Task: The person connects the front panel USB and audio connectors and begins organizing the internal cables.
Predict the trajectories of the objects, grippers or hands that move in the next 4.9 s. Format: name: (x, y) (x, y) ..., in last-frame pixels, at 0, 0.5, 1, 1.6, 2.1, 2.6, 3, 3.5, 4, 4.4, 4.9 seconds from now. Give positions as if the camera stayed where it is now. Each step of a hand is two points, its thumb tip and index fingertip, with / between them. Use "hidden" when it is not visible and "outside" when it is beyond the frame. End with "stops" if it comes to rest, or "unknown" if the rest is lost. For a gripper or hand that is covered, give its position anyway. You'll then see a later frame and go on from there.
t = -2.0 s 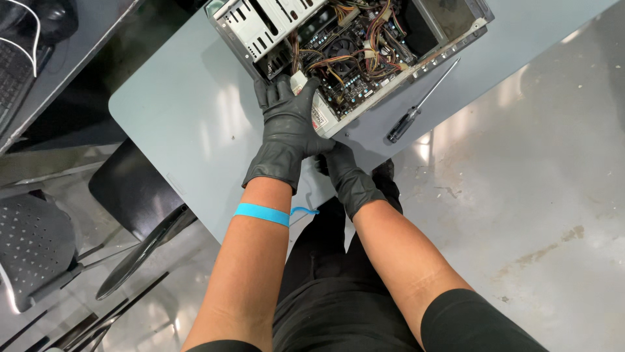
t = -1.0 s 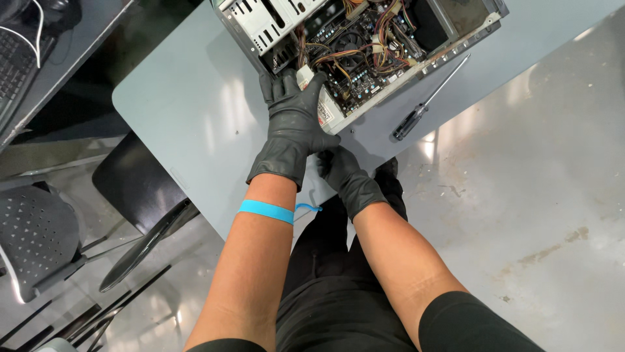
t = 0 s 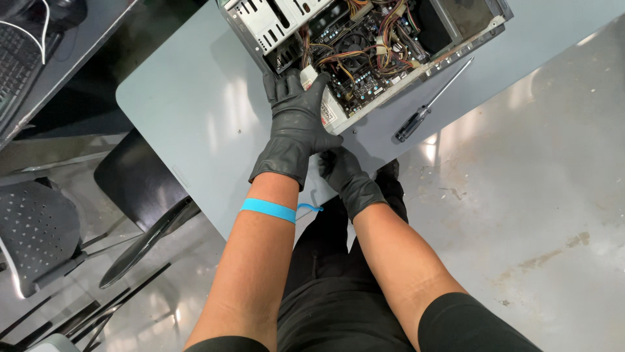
right hand: (329, 149)/(325, 152) (326, 149)/(332, 152) (328, 149)/(326, 152) (323, 149)/(325, 150) (322, 143)/(323, 147) (349, 133)/(355, 131) (323, 167)/(331, 173) (310, 164)/(320, 163) (305, 179)/(312, 175) (302, 189)/(307, 186) (300, 197)/(303, 195)

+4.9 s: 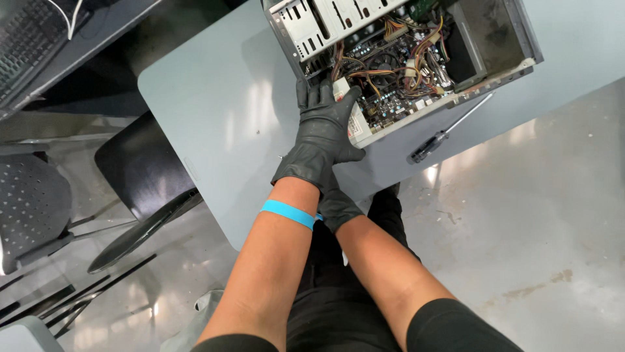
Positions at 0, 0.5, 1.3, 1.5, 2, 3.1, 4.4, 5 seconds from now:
grey power supply unit with cables: (353, 113) (347, 114) (356, 103) (359, 104) (357, 102) (399, 104) (393, 145) (392, 149)
left hand: (362, 163)/(359, 93) (366, 164)/(353, 80) (349, 149)/(326, 141) (365, 145)/(325, 139) (365, 139)/(321, 139) (395, 105)/(363, 99) (367, 154)/(341, 125) (363, 162)/(344, 136)
right hand: (311, 204)/(314, 203) (348, 110)/(359, 84) (361, 96)/(348, 74) (366, 89)/(357, 69) (350, 101)/(367, 52) (416, 94)/(410, 60) (428, 67)/(419, 62) (464, 38)/(455, 29)

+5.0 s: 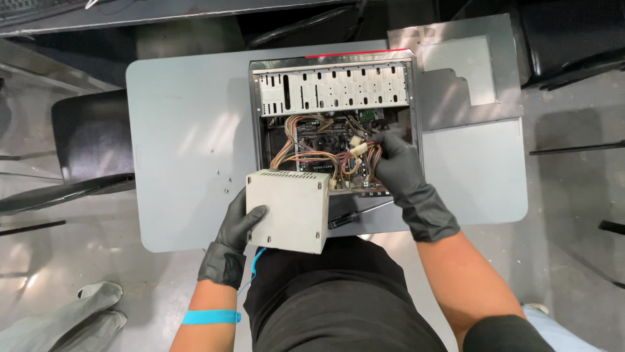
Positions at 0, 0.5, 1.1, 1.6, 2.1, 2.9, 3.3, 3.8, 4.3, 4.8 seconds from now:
grey power supply unit with cables: (287, 211) (289, 218) (239, 204) (162, 105) (155, 104) (122, 89) (141, 108) stops
left hand: (268, 212)/(266, 186) (247, 228)/(254, 194) (188, 211)/(200, 197) (117, 102)/(124, 101) (113, 90)/(120, 85) (120, 107)/(113, 95) (134, 130)/(107, 113) (307, 211)/(306, 186) (310, 206)/(307, 188) (312, 206)/(308, 185)
right hand: (372, 154)/(368, 146) (339, 201)/(333, 204) (232, 207)/(236, 176) (100, 97)/(151, 88) (104, 97)/(146, 93) (115, 86)/(159, 74) (178, 99)/(197, 86) (348, 168)/(349, 158) (336, 141)/(336, 137) (331, 157)/(340, 151)

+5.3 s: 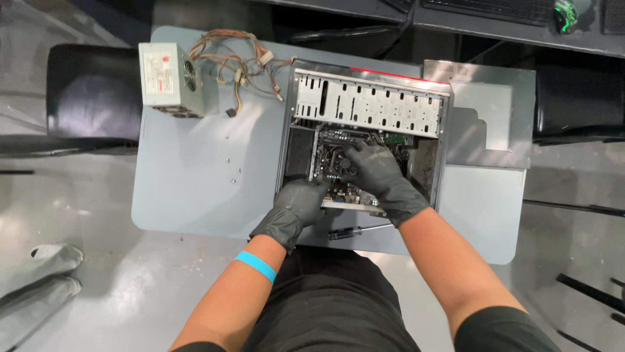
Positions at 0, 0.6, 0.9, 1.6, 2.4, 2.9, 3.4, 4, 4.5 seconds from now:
right hand: (340, 190)/(345, 156) (329, 176)/(336, 158) (301, 163)/(296, 151) (306, 154)/(321, 148) (312, 153)/(317, 159) (306, 153)/(312, 154) (310, 130)/(317, 128) (309, 137)/(313, 134) (315, 151)/(319, 151)

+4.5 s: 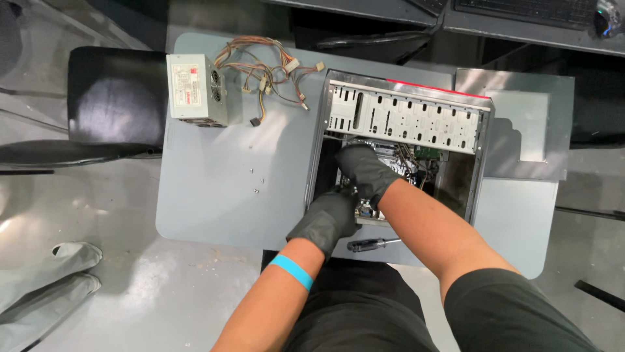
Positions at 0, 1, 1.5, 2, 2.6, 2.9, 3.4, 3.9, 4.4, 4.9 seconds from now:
left hand: (360, 231)/(355, 207) (355, 218)/(356, 207) (357, 210)/(351, 209) (359, 209)/(353, 206) (360, 210)/(354, 207) (359, 211)/(353, 208) (358, 212)/(353, 209) (361, 209)/(355, 206) stops
right hand: (341, 164)/(343, 163) (342, 165)/(348, 166) (336, 159)/(343, 162) (335, 169)/(341, 168) (333, 165)/(340, 164) (334, 167)/(341, 168) (334, 169)/(341, 170) (329, 173)/(339, 173) (333, 169)/(337, 170) (339, 173)/(343, 173)

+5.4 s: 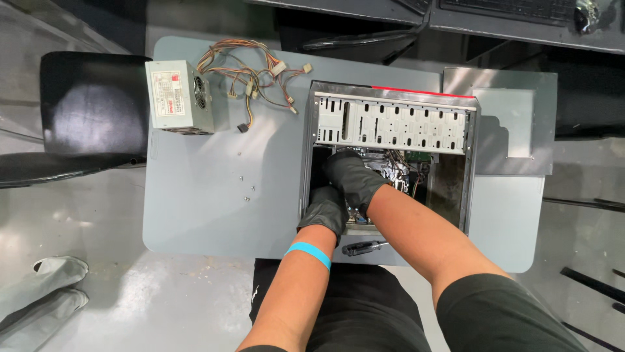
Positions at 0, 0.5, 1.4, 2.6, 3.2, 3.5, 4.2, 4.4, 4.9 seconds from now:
black CPU cooler fan: hidden hidden hidden hidden hidden (368, 192) (366, 190) (367, 189) (392, 196)
right hand: (330, 169)/(335, 171) (329, 172)/(335, 173) (331, 176)/(334, 176) (332, 179)/(334, 178) (338, 176)/(345, 172) (396, 196)/(395, 185) (370, 187)/(376, 179) (376, 186)/(380, 179) (400, 191)/(403, 185)

